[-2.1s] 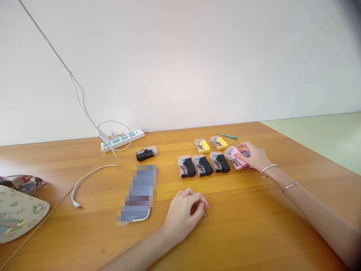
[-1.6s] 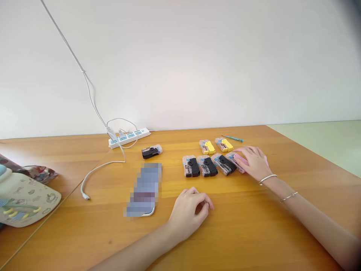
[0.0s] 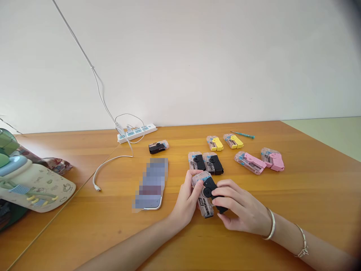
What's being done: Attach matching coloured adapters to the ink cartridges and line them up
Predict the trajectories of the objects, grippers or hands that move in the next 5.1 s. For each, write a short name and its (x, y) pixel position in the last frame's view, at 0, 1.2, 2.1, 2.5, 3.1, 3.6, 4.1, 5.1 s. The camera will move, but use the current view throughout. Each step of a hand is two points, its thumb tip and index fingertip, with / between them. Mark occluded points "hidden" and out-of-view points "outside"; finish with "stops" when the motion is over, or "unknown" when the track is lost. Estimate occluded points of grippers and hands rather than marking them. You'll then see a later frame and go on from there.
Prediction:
clear plastic cartridge body: (202, 194) (213, 209) (224, 220) (222, 222) (222, 226) stops
black plastic adapter: (215, 194) (220, 190) (230, 171) (224, 182) (218, 192) (211, 179) (205, 176) (202, 174)
left hand: (202, 179)/(203, 176) (213, 191)/(215, 183) (223, 208)/(224, 193) (220, 205)/(218, 190) (214, 193)/(213, 197) (211, 187)/(215, 191) (205, 183)/(210, 189) (199, 177)/(205, 179)
right hand: (224, 206)/(214, 204) (224, 186)/(215, 178) (230, 172)/(225, 169) (225, 184)/(221, 178) (223, 191)/(227, 196) (218, 188)/(219, 184) (215, 183)/(214, 187) (214, 172)/(213, 178)

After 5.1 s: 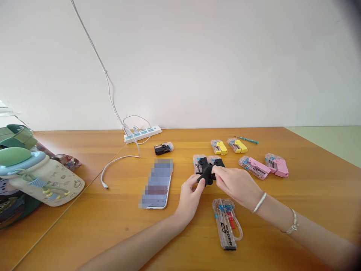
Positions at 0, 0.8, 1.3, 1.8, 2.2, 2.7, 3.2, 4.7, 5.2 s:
black plastic adapter: (206, 175) (215, 188) (212, 194) (212, 195) (212, 194) (213, 195) (214, 196) (213, 178) (212, 179)
left hand: (204, 179)/(210, 181) (207, 185)/(219, 185) (211, 185)/(215, 194) (212, 187)/(206, 200) (211, 185)/(219, 200) (215, 187)/(217, 201) (216, 187)/(215, 201) (213, 186)/(222, 182) (212, 186)/(220, 190)
right hand: (219, 174)/(218, 180) (229, 191)/(217, 189) (221, 191)/(217, 187) (220, 189)/(222, 193) (227, 178)/(220, 178) (226, 191)/(222, 191) (224, 194)/(219, 194) (226, 192)/(219, 189) (229, 185)/(228, 184)

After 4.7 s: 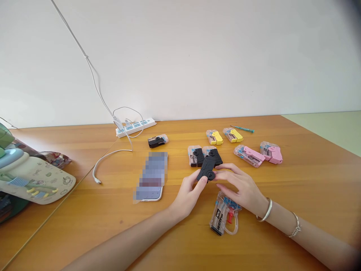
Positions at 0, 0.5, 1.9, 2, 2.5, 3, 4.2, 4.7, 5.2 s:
clear plastic cartridge body: (224, 213) (224, 213) (224, 213) (224, 213) (224, 213) (224, 213) (211, 177) (204, 174) (203, 175)
black plastic adapter: (207, 169) (206, 170) (211, 174) (211, 173) (212, 176) (215, 177) (230, 160) (222, 181) (222, 181)
small round black cap: hidden (222, 174) (215, 184) (214, 183) hidden hidden hidden hidden hidden
left hand: (207, 176)/(216, 172) (206, 177)/(214, 180) (211, 181)/(211, 190) (211, 181)/(211, 189) (211, 184)/(206, 195) (216, 186)/(209, 196) (213, 183)/(207, 166) (206, 173)/(202, 169) (205, 172)/(205, 171)
right hand: (221, 182)/(213, 180) (224, 174)/(223, 174) (221, 183)/(218, 184) (221, 182)/(221, 182) (220, 185)/(220, 187) (217, 182)/(216, 174) (230, 163)/(225, 160) (218, 184)/(219, 179) (219, 182)/(214, 176)

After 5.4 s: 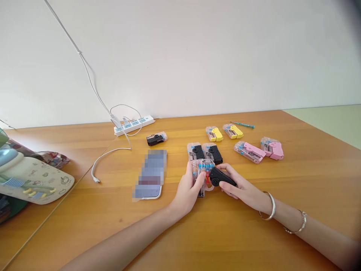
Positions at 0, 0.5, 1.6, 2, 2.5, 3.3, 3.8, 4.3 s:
clear plastic cartridge body: (202, 172) (203, 175) (204, 177) (204, 178) (207, 175) (209, 174) (207, 165) (207, 166)
black plastic adapter: (222, 178) (222, 179) (222, 180) (222, 180) (223, 176) (221, 179) (218, 173) (220, 173)
left hand: (205, 170)/(204, 168) (206, 174)/(205, 172) (206, 175)/(204, 174) (206, 174)/(205, 177) (208, 176)/(208, 175) (217, 190)/(218, 182) (211, 180)/(213, 173) (212, 180)/(212, 173)

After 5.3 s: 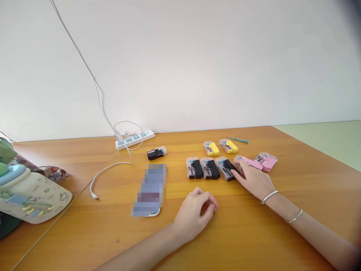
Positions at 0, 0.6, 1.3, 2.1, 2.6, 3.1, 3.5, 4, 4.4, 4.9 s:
clear plastic cartridge body: (206, 167) (208, 179) (205, 196) (202, 193) (202, 195) (202, 194) (204, 195) (214, 209) (211, 215) (211, 215)
black plastic adapter: (213, 169) (216, 180) (219, 200) (220, 190) (219, 192) (220, 190) (225, 187) (226, 184) (219, 194) (213, 189)
left hand: (210, 205)/(218, 211) (209, 201)/(218, 206) (204, 193)/(206, 183) (210, 198)/(204, 178) (210, 194)/(206, 181) (212, 193)/(204, 179) (211, 195)/(205, 181) (217, 211)/(218, 192) (214, 202)/(213, 194) (212, 197)/(213, 203)
right hand: (234, 168)/(234, 166) (221, 188)/(214, 181) (220, 222)/(208, 185) (224, 195)/(217, 188) (222, 192)/(215, 182) (227, 191)/(220, 184) (229, 189)/(225, 184) (228, 184)/(226, 178) (224, 199)/(219, 190) (230, 184)/(233, 188)

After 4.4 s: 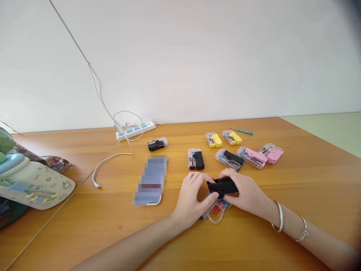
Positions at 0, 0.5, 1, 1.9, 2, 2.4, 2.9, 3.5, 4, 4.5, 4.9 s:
black plastic adapter: (222, 186) (217, 180) (209, 176) (205, 173) (207, 174) (211, 183) (207, 186) (208, 192) (207, 194) (208, 193) (206, 187)
small round black cap: hidden (220, 190) (214, 184) (216, 173) (217, 174) hidden hidden hidden hidden hidden (221, 172)
left hand: (215, 193)/(214, 185) (213, 188)/(214, 193) (210, 184)/(208, 194) (204, 178)/(205, 189) (206, 180)/(208, 190) (203, 185)/(214, 188) (207, 181)/(214, 184) (209, 188)/(206, 201) (207, 188)/(206, 200) (207, 185)/(205, 198) (205, 181)/(211, 194)
right hand: (226, 190)/(221, 181) (232, 175)/(236, 179) (216, 187)/(218, 184) (222, 172)/(219, 176) (224, 173)/(220, 176) (222, 182)/(208, 176) (216, 185)/(212, 181) (220, 191)/(218, 194) (217, 191)/(217, 194) (219, 185)/(217, 189) (225, 173)/(224, 177)

